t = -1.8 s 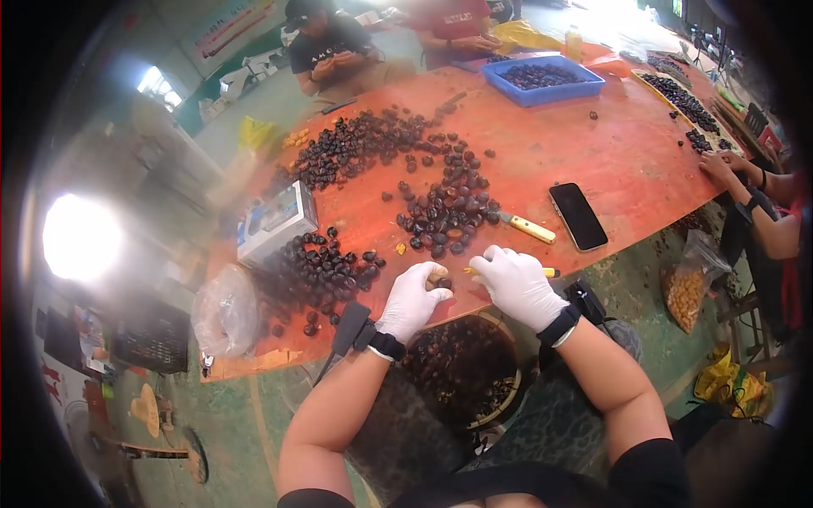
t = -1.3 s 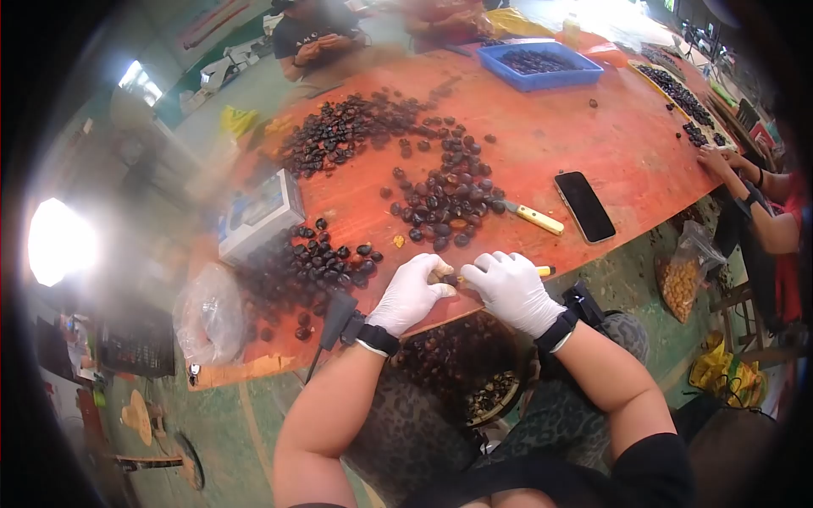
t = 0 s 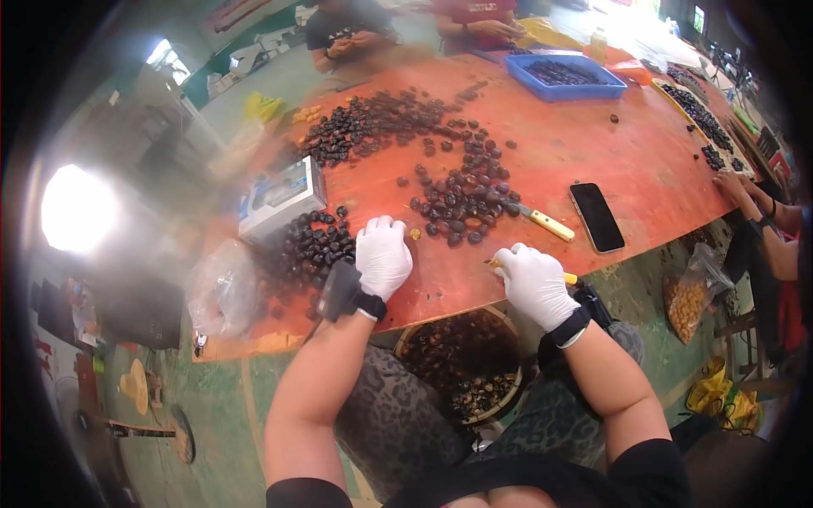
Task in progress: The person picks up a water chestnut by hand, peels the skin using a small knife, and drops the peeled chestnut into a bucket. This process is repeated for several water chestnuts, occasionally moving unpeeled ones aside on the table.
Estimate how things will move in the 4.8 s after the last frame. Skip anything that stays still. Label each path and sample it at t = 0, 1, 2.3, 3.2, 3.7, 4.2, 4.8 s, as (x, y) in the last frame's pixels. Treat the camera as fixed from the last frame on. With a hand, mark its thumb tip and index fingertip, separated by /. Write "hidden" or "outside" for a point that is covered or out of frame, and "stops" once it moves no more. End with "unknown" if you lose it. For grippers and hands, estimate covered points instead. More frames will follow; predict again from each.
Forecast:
small yellow knife: (569, 278) (576, 274) (547, 285) (566, 275) (567, 276) (565, 278) (545, 280)
dark water chestnut: hidden (422, 201) (461, 268) hidden hidden hidden hidden
dark water chestnut: hidden hidden hidden hidden hidden (433, 227) (454, 267)
left hand: (401, 242)/(402, 234) (419, 208)/(418, 194) (463, 281)/(451, 266) (459, 219)/(456, 206) (392, 219)/(389, 216) (429, 234)/(427, 221) (449, 276)/(451, 260)
right hand: (498, 272)/(505, 265) (506, 267)/(512, 258) (481, 273)/(485, 269) (499, 266)/(503, 256) (500, 268)/(502, 254) (498, 270)/(498, 253) (477, 276)/(479, 268)

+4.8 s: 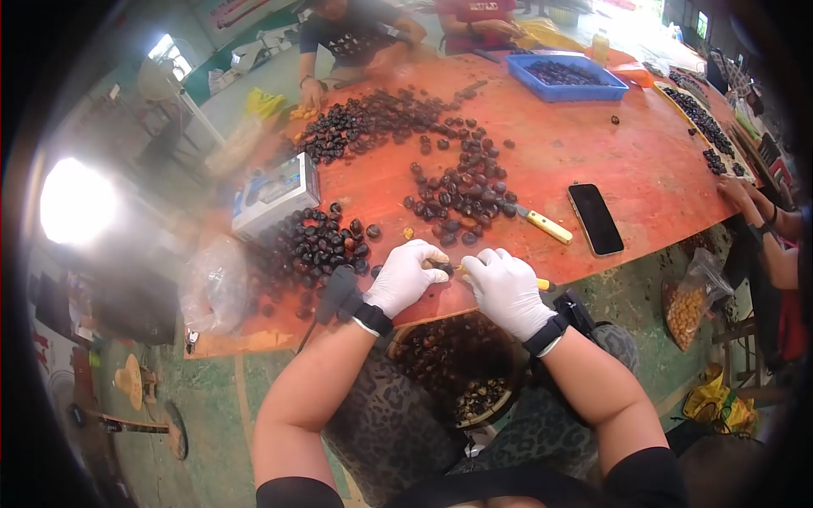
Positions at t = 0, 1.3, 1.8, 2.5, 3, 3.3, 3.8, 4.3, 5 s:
dark water chestnut: (446, 268) (411, 263) (392, 241) (392, 241) (392, 241) hidden hidden hidden hidden
dark water chestnut: hidden hidden (441, 246) (442, 262) (443, 263) (431, 257) (412, 247) (393, 237) (393, 237)
dark water chestnut: hidden hidden hidden hidden hidden hidden (433, 228) (449, 264) (450, 270)
left hand: (441, 277)/(444, 260) (412, 271)/(404, 263) (447, 256)/(447, 239) (444, 272)/(443, 257) (446, 275)/(436, 261) (404, 260)/(403, 255) (439, 239)/(431, 227) (449, 276)/(452, 257) (453, 282)/(449, 266)

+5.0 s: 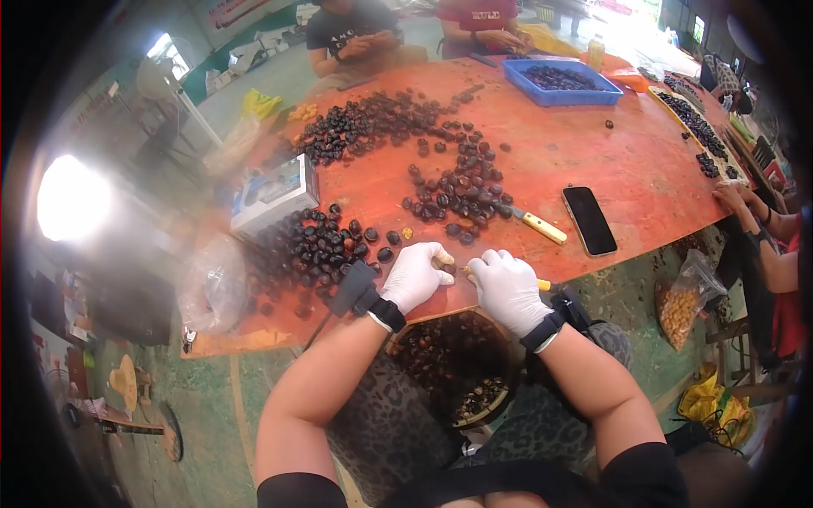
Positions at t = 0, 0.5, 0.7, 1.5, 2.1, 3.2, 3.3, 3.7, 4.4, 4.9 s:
small yellow knife: (542, 284) (541, 290) (553, 286) (556, 282) (502, 256) (476, 266) (475, 264) (483, 241) (556, 280) (558, 279)
dark water chestnut: hidden hidden hidden (445, 245) hidden hidden (351, 448) (275, 432) (455, 271) (455, 273)
left hand: (451, 281)/(447, 265) (449, 281)/(443, 266) (412, 265)/(414, 256) (438, 246)/(446, 231) (295, 404)/(291, 399) (348, 453)/(346, 451) (346, 451)/(344, 448) (268, 445)/(266, 422) (456, 282)/(454, 266) (457, 283)/(449, 269)
right hand: (474, 278)/(477, 272) (474, 282)/(476, 276) (484, 276)/(489, 270) (486, 270)/(491, 264) (505, 263)/(505, 251) (476, 271)/(480, 255) (475, 269)/(478, 254) (487, 249)/(485, 234) (486, 282)/(487, 271) (489, 277)/(490, 270)

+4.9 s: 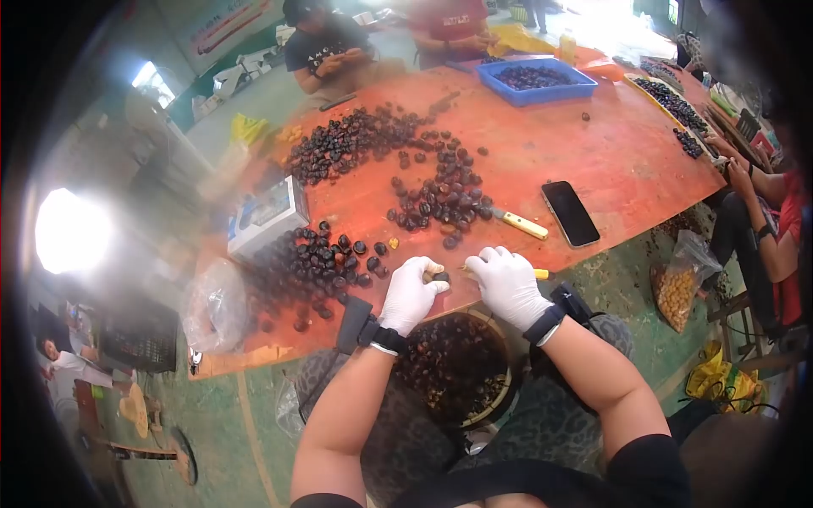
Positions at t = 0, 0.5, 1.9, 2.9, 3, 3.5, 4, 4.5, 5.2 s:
dark water chestnut: (441, 277) (442, 277) (386, 255) hidden hidden hidden hidden hidden hidden
dark water chestnut: (450, 243) (450, 243) (448, 263) hidden hidden hidden hidden hidden hidden
dark water chestnut: hidden hidden hidden (410, 224) (416, 222) (450, 260) (451, 262) hidden hidden
left hand: (444, 286)/(435, 274) (447, 285)/(434, 274) (452, 275)/(447, 258) (412, 236)/(404, 224) (419, 231)/(407, 218) (450, 272)/(448, 258) (453, 276)/(443, 262) (429, 253)/(422, 235) (451, 271)/(451, 257)

